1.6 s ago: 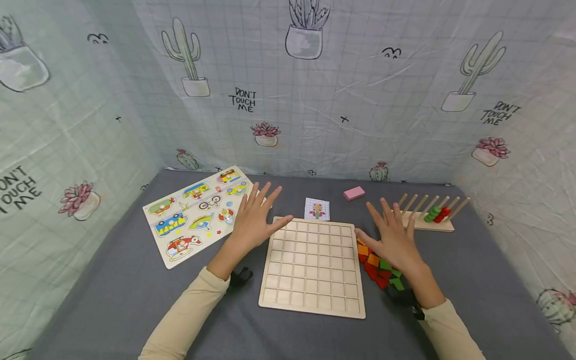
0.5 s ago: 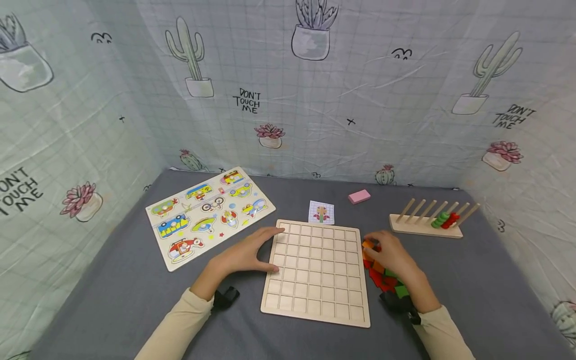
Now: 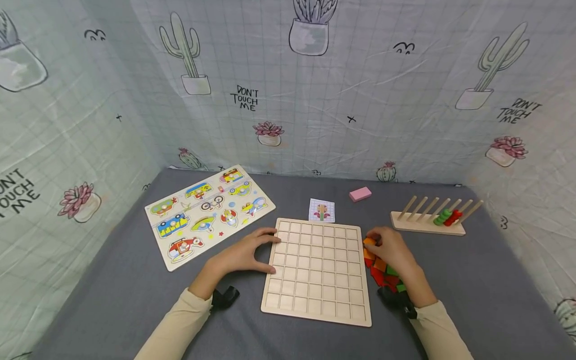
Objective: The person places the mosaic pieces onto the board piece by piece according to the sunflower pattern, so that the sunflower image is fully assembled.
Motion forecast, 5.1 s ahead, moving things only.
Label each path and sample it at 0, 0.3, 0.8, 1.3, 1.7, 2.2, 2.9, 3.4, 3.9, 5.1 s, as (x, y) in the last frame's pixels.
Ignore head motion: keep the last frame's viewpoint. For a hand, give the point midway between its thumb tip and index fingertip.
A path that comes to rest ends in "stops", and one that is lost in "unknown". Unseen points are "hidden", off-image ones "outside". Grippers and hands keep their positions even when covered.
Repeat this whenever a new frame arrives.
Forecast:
orange square tile: (369, 242) (369, 241) (368, 240) (356, 239) (336, 242) (323, 240) (317, 240) stops
right hand: (365, 244) (366, 243) (366, 241) (351, 242) (331, 242) (321, 241) (316, 242) (319, 242) (338, 241) (374, 254)

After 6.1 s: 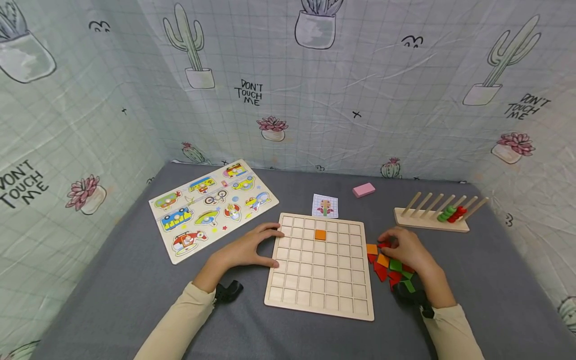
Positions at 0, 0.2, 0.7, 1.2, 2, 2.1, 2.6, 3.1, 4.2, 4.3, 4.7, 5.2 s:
red triangle tile: (383, 245) (382, 244) (380, 241) (362, 239) (334, 236) stops
right hand: (379, 248) (379, 247) (376, 244) (358, 242) (331, 239) (330, 240) (329, 239) (328, 239) (366, 251) (367, 253) (368, 259) (369, 259)

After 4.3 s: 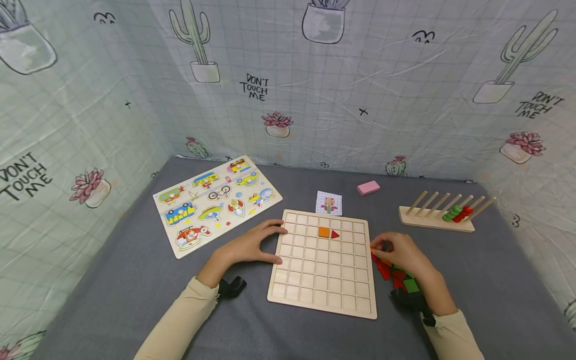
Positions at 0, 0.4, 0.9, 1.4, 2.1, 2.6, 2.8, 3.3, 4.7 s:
red triangle tile: (375, 257) (376, 255) (377, 254) (375, 253) (374, 250) (375, 249) (375, 247) (364, 237) (310, 230)
right hand: (371, 252) (372, 258) (373, 258) (372, 255) (371, 253) (371, 253) (372, 250) (362, 240) (308, 233)

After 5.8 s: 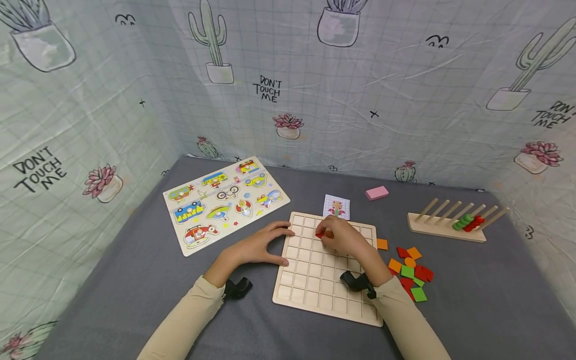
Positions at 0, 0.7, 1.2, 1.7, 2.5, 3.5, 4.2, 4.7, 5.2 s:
orange round tile: (409, 262) (409, 262) (409, 262) (409, 262) (409, 262) (406, 261) (395, 261) (368, 258) (348, 256)
right hand: (317, 238) (336, 240) (365, 245) (389, 256) (407, 265) (402, 265) (390, 263) (363, 260) (343, 260)

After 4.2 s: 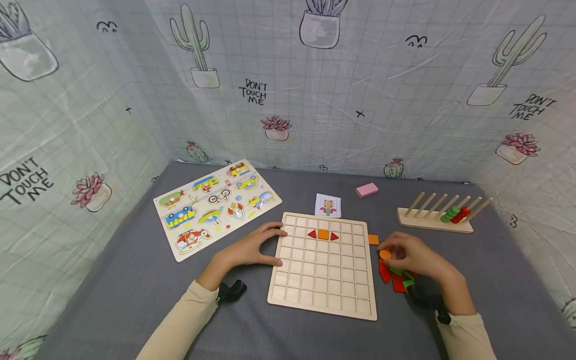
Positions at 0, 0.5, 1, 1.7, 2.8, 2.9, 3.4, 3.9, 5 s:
orange round tile: (385, 255) (359, 254) (340, 253) (326, 248) stops
right hand: (381, 258) (355, 256) (335, 257) (324, 252) (321, 248) (323, 247) (349, 239) (369, 240) (371, 240)

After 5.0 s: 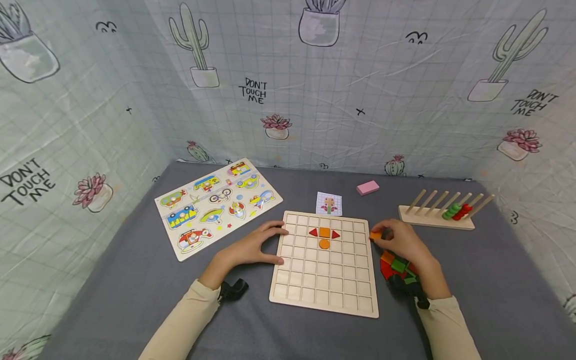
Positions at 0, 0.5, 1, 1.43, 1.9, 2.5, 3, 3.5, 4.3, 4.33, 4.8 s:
orange square tile: (375, 236) (358, 241) (343, 246) (339, 247) stops
right hand: (372, 238) (355, 243) (340, 248) (338, 250) (337, 249) (352, 240) (376, 236) (392, 240) (401, 245) stops

